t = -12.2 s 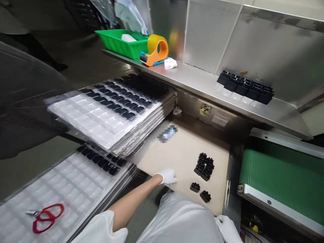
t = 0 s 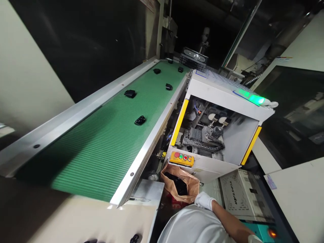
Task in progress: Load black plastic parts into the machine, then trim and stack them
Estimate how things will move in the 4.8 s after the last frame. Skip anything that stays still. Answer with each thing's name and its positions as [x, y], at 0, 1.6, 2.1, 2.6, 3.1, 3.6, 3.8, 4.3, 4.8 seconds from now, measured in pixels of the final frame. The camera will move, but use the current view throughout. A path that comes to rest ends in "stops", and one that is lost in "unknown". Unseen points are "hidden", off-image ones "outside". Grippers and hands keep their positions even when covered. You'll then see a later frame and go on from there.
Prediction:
black plastic part: hidden hidden hidden [207, 120] [207, 119] [207, 119] [207, 119] [208, 118] [211, 114]
black plastic part: hidden hidden hidden [219, 123] [221, 122] [221, 122] [221, 122] [226, 117] [226, 124]

